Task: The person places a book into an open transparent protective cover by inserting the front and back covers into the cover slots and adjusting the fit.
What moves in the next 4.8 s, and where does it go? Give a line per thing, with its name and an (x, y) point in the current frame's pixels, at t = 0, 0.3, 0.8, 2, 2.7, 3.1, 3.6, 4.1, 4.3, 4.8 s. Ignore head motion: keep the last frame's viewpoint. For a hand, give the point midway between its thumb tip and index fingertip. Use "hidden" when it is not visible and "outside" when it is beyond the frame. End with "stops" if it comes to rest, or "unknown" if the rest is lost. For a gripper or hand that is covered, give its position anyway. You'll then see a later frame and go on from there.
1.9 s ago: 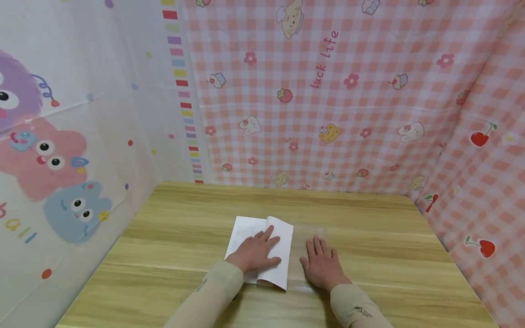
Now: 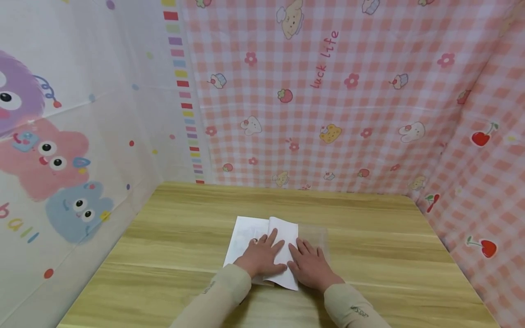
left hand: (283, 248) (281, 245) (281, 247) (279, 243) (283, 244) (283, 257) (282, 259) (285, 261) (287, 262) (282, 241)

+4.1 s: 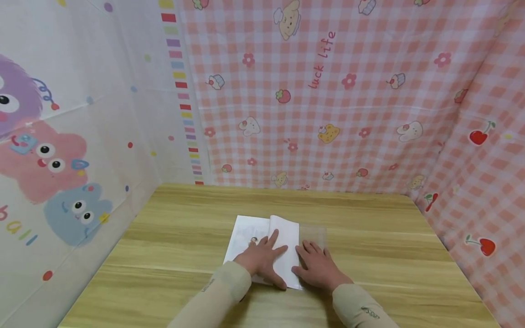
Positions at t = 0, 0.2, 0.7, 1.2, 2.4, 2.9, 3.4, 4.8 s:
left hand: (285, 261) (286, 263) (281, 241) stops

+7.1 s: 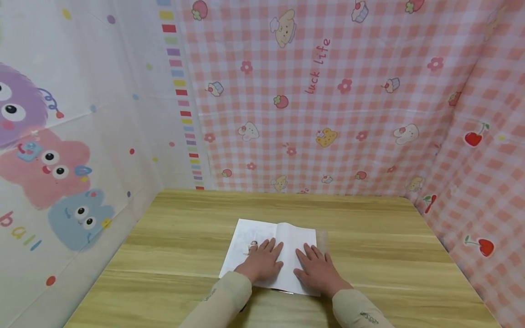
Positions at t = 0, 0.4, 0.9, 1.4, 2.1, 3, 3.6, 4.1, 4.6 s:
right hand: (293, 256) (293, 256) (292, 256) (292, 256) (291, 256) (292, 255) (295, 253) (323, 235) (313, 241)

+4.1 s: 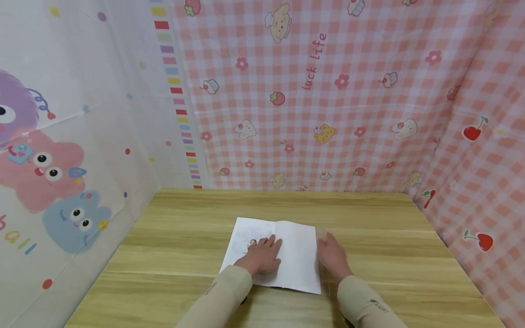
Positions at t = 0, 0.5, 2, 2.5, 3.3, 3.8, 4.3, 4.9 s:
transparent book cover: (322, 254) (322, 254) (289, 243) (285, 245) (273, 249) stops
left hand: (278, 245) (278, 243) (291, 221) (282, 218) (257, 223) (254, 234) (258, 248) (269, 246)
right hand: (322, 233) (312, 238) (288, 220) (285, 226) (283, 248) (283, 259) (283, 258) (289, 254)

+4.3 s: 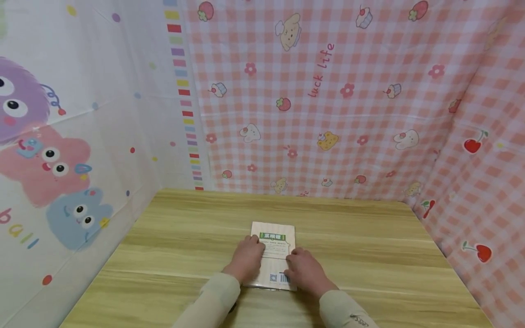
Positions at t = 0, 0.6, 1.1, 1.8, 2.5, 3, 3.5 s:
paperback book: (271, 255) (272, 254) (258, 250) (253, 242) (297, 237) (296, 242) (289, 247)
transparent book cover: (272, 255) (274, 254) (259, 250) (255, 242) (299, 239) (298, 244) (291, 250)
left hand: (259, 251) (270, 250) (270, 254) (265, 247) (290, 219) (268, 227) (268, 238)
right hand: (284, 262) (290, 258) (290, 254) (288, 249) (308, 228) (320, 232) (304, 244)

